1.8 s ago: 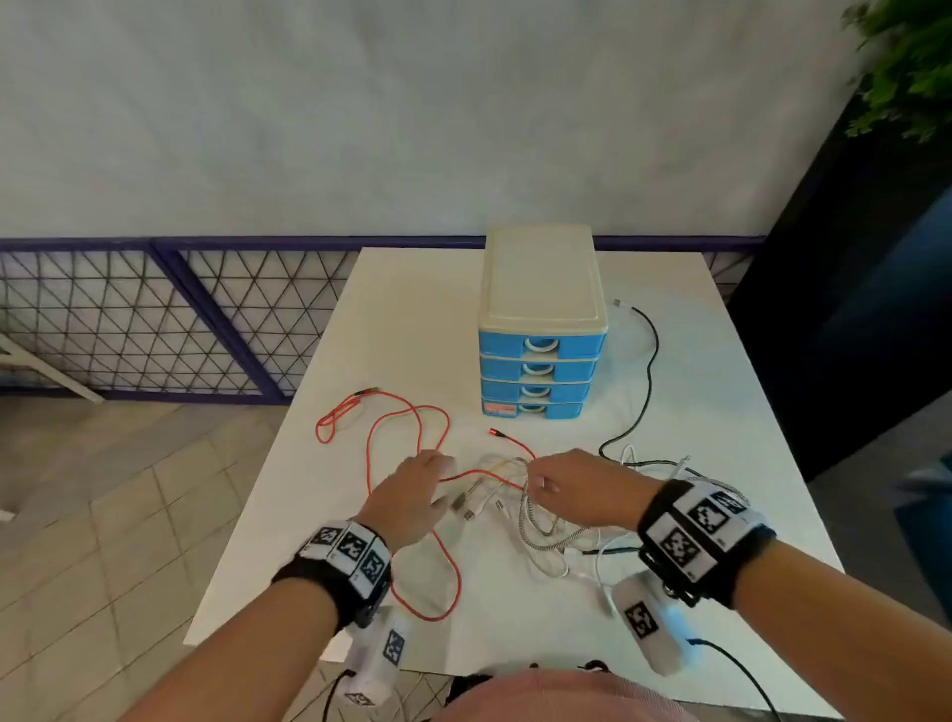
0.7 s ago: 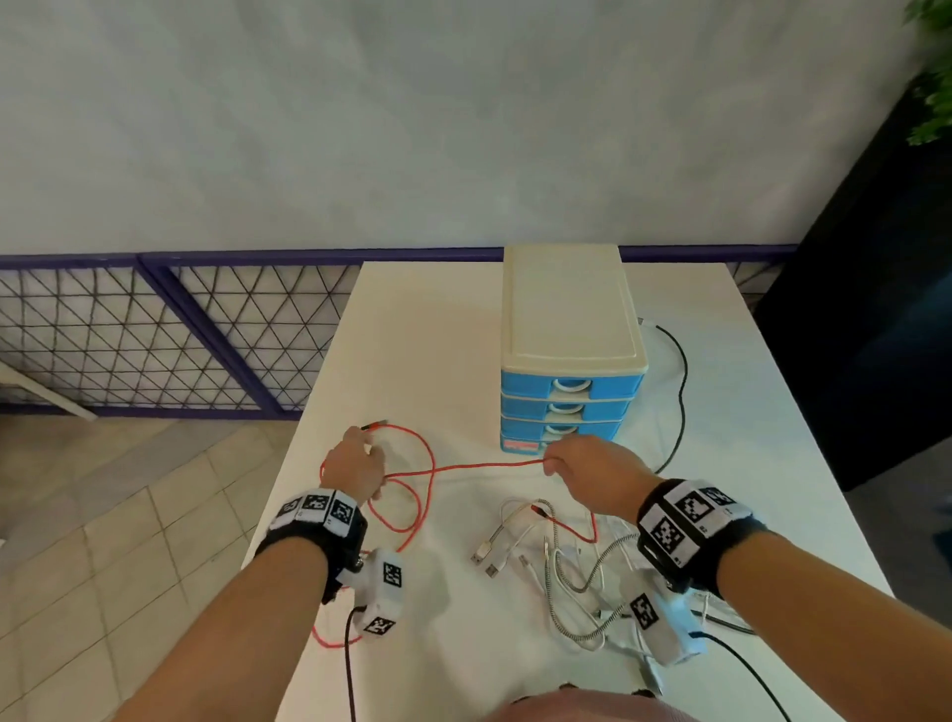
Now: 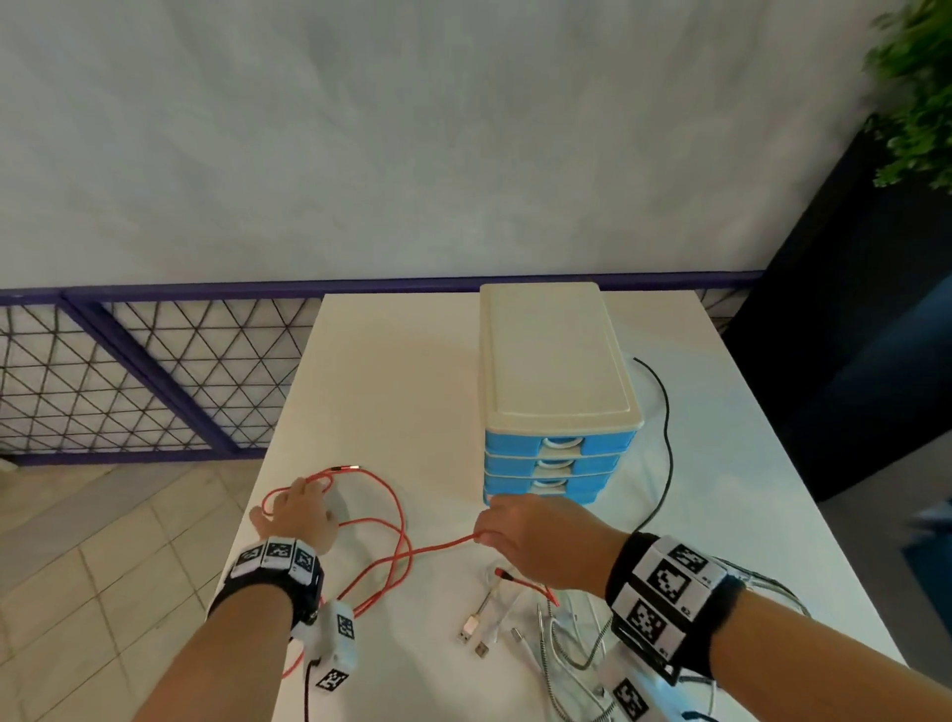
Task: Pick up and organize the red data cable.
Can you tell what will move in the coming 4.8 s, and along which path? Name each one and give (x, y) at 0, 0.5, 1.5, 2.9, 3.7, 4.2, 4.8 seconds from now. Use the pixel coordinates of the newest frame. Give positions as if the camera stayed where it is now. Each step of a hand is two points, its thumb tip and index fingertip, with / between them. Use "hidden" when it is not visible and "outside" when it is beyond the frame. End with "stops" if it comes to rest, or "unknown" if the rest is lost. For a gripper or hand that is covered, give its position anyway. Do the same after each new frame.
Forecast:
red data cable: (405, 552) (420, 565) (485, 629) (471, 630) (462, 612) (463, 573) (474, 646)
left hand: (327, 507)/(324, 481) (363, 543)/(357, 546) (455, 505)/(439, 486) (489, 492)/(469, 495) (443, 474)/(452, 477) (354, 461)/(349, 479) (489, 501)/(502, 482)
right hand: (490, 535)/(478, 533) (508, 544)/(512, 551) (461, 478)/(423, 513) (493, 495)/(488, 444) (489, 501)/(503, 431) (551, 443)/(545, 447) (507, 406)/(474, 440)

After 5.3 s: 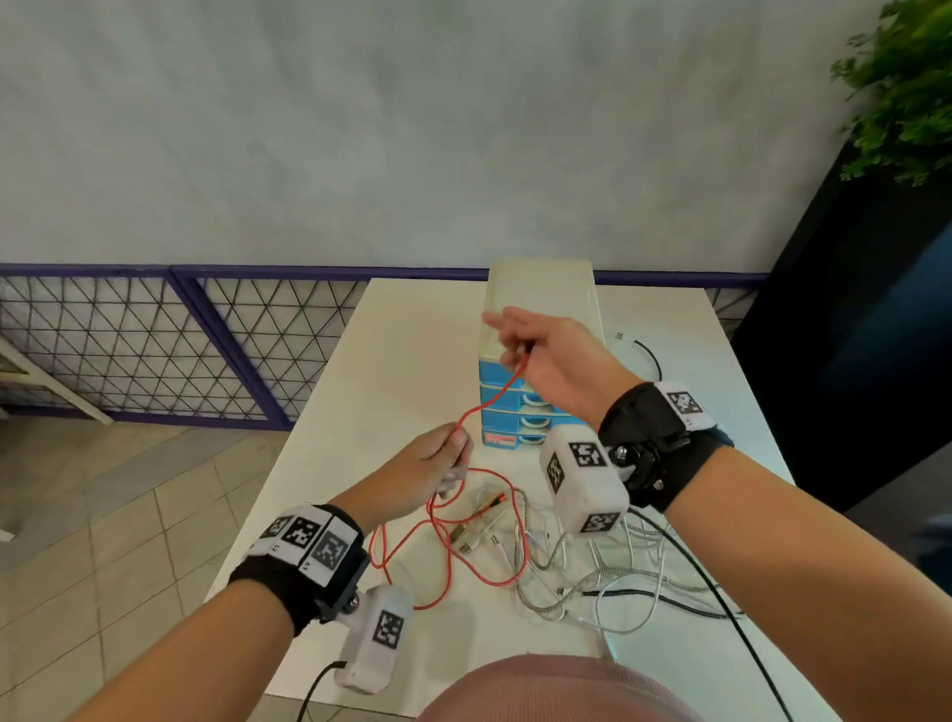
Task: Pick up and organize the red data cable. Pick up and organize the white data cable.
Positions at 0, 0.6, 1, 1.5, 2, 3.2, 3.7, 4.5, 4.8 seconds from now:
red data cable: (446, 506) (421, 472) (438, 447) (440, 441) (464, 468) (502, 469) (494, 475) (472, 470) (467, 456)
grey-white braided cable: (531, 581) (531, 581) (531, 581) (531, 581) (527, 537) (534, 484) (535, 505) (520, 517) (523, 497)
white data cable: (625, 595) (625, 595) (625, 595) (625, 595) (625, 595) (551, 507) (550, 494) (536, 512) (534, 507)
left hand: (465, 431)/(471, 461) (361, 357)/(366, 362) (398, 392)/(427, 365) (456, 532)/(456, 519) (491, 419)/(494, 420) (547, 400)/(537, 430) (536, 397)/(538, 401) (529, 388)/(515, 425) (474, 324)/(476, 319)
right hand: (508, 330)/(498, 314) (538, 302)/(515, 324) (515, 347)/(494, 346) (521, 335)/(498, 332) (534, 359)/(510, 364) (554, 295)/(548, 310) (550, 351)/(545, 362) (538, 324)/(527, 336) (521, 341)/(513, 355)

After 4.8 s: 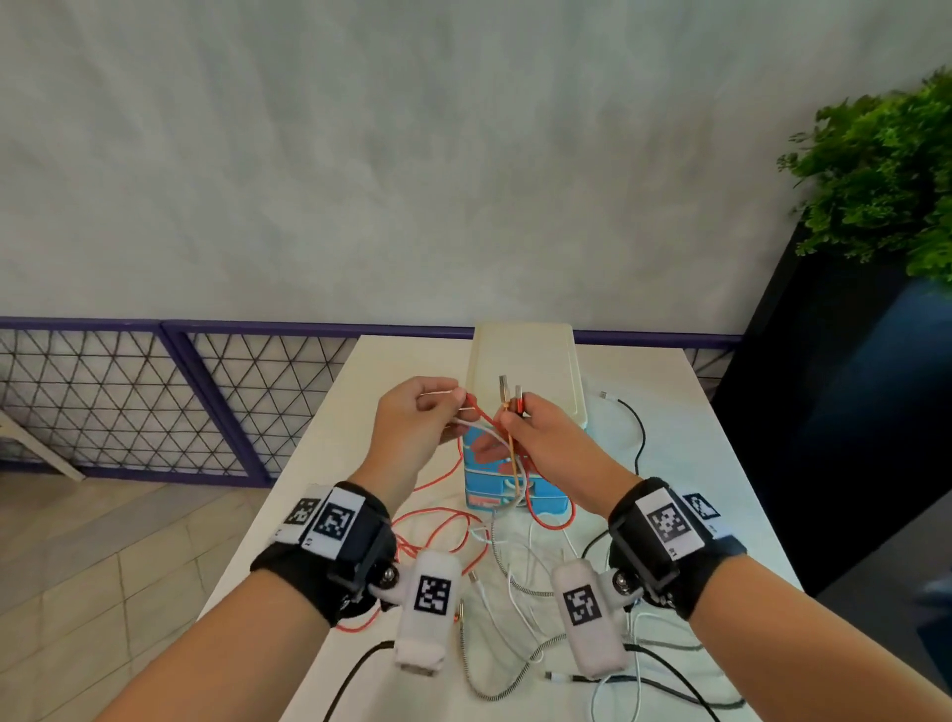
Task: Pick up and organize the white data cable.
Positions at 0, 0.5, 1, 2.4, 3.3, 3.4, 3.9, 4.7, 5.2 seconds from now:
red data cable: (446, 524) (436, 537) (443, 522) (445, 546) (500, 447) (501, 439) (438, 536) (477, 412) (460, 531)
grey-white braided cable: (498, 573) (506, 564) (504, 567) (515, 581) (507, 426) (509, 418) (482, 519) (497, 392) (580, 365)
white data cable: (513, 581) (521, 578) (525, 581) (514, 546) (493, 580) (495, 580) (496, 556) (492, 544) (477, 554)
left hand: (456, 389)/(458, 384) (462, 455)/(470, 456) (493, 383)/(482, 349) (482, 469)/(482, 496) (491, 534)/(486, 546) (491, 523)/(484, 542) (492, 444)/(500, 460) (485, 518)/(486, 537) (488, 422)/(499, 435)
right hand: (502, 406)/(494, 421) (523, 374)/(509, 380) (496, 391)/(477, 400) (490, 435)/(498, 414) (565, 257)/(588, 297) (561, 270)/(586, 314) (483, 442)/(491, 368) (564, 269)/(578, 309) (487, 413)/(514, 436)

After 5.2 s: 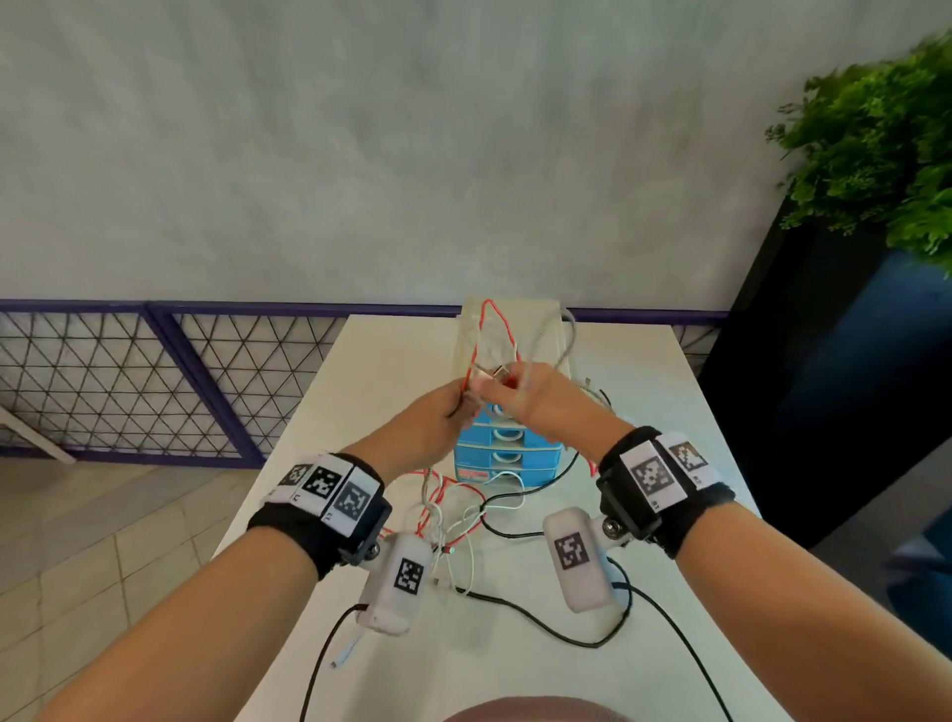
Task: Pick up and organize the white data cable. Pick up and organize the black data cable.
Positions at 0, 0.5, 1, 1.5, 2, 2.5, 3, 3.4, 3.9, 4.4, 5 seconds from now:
red data cable: (446, 499) (462, 407) (458, 430) (427, 375) (383, 352) (404, 486) (487, 470) (454, 453) (399, 471) (425, 472) (418, 460)
grey-white braided cable: (562, 335) (476, 367) (483, 341) (441, 253) (408, 205) (418, 437) (471, 456) (475, 437) (434, 448) (469, 455) (476, 438)
white data cable: (464, 521) (463, 516) (433, 481) (439, 492) (423, 476) (433, 485) (443, 483) (512, 450) (489, 440) (523, 429) (520, 417)
black data cable: (610, 625) (610, 625) (610, 625) (610, 625) (610, 625) (610, 625) (610, 625) (610, 625) (438, 534) (472, 574) (477, 540)
left hand: (473, 394)/(484, 407) (466, 441)/(458, 468) (390, 305)/(400, 335) (362, 205)/(385, 238) (272, 129)/(299, 157) (331, 342)/(320, 309) (480, 318)/(493, 330) (411, 280)/(427, 291) (416, 291)/(431, 307) (459, 307)/(469, 333) (450, 299)/(462, 327)
right hand: (472, 385)/(498, 406) (517, 290)/(521, 319) (503, 411)/(560, 425) (516, 324)/(509, 358) (519, 298)/(508, 328) (500, 317)/(496, 334) (464, 362)/(447, 346) (441, 356)/(434, 357) (460, 572)/(455, 561) (531, 642)/(532, 628) (567, 497)/(564, 491)

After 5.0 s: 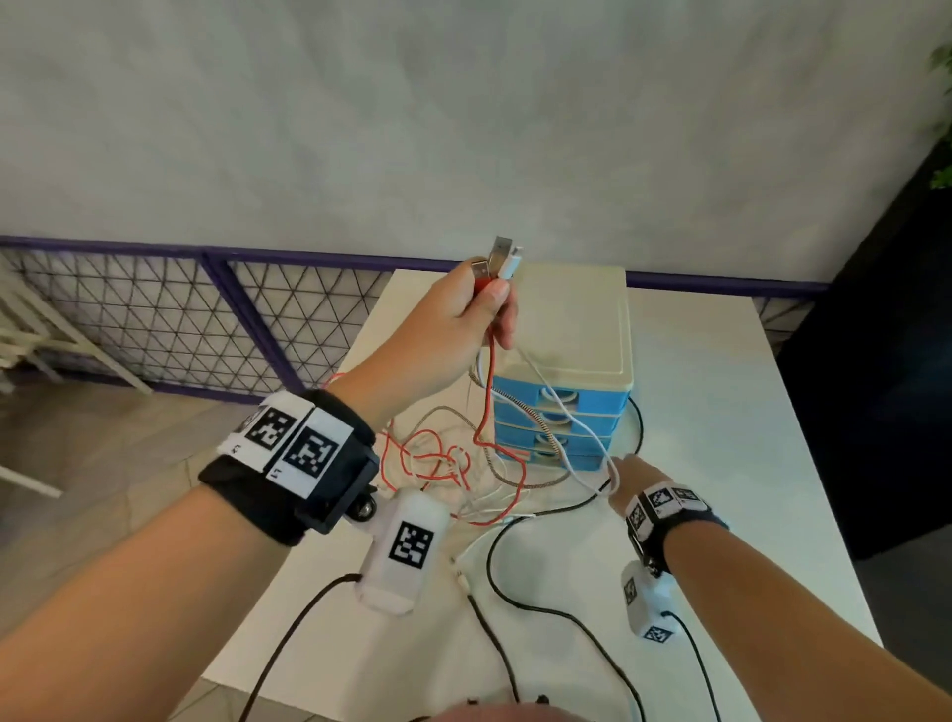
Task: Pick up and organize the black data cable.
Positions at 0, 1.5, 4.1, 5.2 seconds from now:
red data cable: (454, 459) (481, 475) (413, 435) (445, 438)
grey-white braided cable: (521, 439) (536, 459) (492, 428) (489, 447)
white data cable: (573, 420) (554, 425) (519, 435) (520, 467)
black data cable: (513, 529) (537, 585) (376, 524) (442, 628)
left hand: (500, 276)/(512, 309) (535, 325)/(544, 330) (435, 252)/(462, 266) (500, 268)/(521, 291)
right hand: (614, 487)/(611, 478) (705, 273)/(673, 294) (443, 550)/(442, 544) (518, 353)/(507, 343)

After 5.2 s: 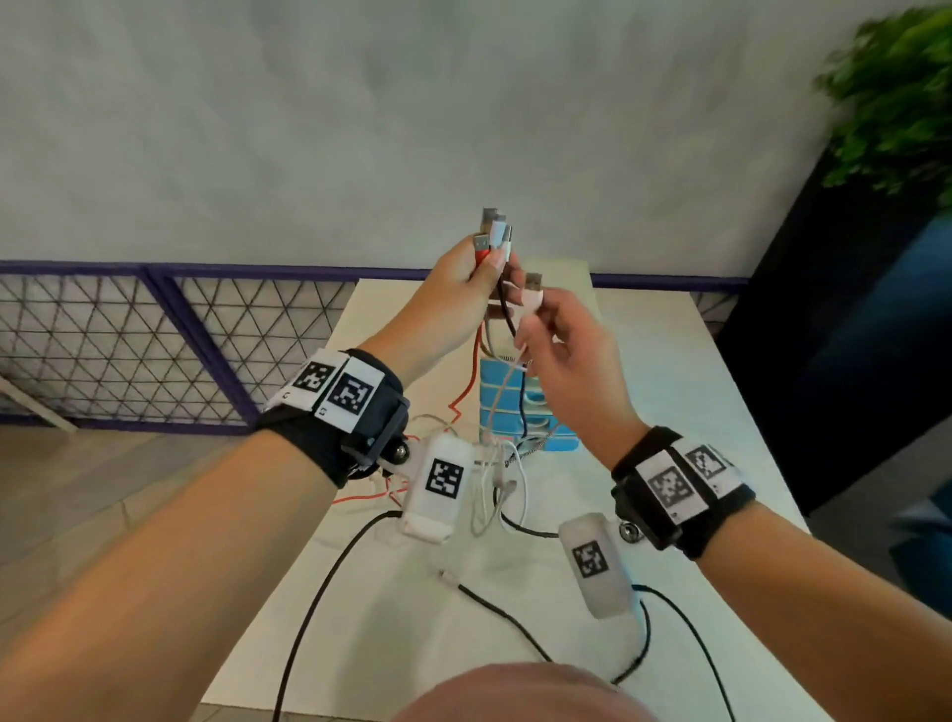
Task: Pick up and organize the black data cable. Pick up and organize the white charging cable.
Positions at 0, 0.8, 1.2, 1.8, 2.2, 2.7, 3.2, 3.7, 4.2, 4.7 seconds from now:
red data cable: (457, 405) (533, 429) (468, 480) (444, 478) (430, 468) (424, 476) (433, 488) (423, 482) (441, 470) (426, 487)
grey-white braided cable: (498, 409) (572, 421) (471, 435) (450, 428) (442, 427) (436, 426) (441, 432) (440, 440) (455, 436) (461, 438)
white data cable: (528, 424) (602, 411) (537, 491) (549, 492) (540, 488) (543, 489) (547, 496) (555, 499) (563, 499) (547, 505)
black data cable: (513, 521) (585, 538) (586, 541) (573, 528) (563, 523) (557, 521) (564, 526) (563, 533) (570, 537) (551, 541)
white charging cable: (498, 424) (568, 470) (508, 502) (486, 507) (474, 496) (477, 504) (486, 517) (482, 515) (484, 519) (490, 494)
left hand: (502, 243)/(519, 265) (582, 252)/(603, 258) (446, 310)/(472, 316) (407, 528)/(410, 533) (397, 486)/(393, 493) (394, 533)/(386, 533) (409, 541)/(395, 548) (402, 498)/(409, 497) (421, 496)/(418, 475) (440, 387)/(427, 393)
right hand: (523, 318)/(515, 307) (578, 258)/(556, 277) (545, 297)/(527, 333) (541, 334)/(561, 370) (527, 350)/(544, 374) (530, 354)/(546, 377) (533, 364)/(554, 388) (523, 357)/(537, 382) (525, 351)/(537, 375) (488, 389)/(492, 415)

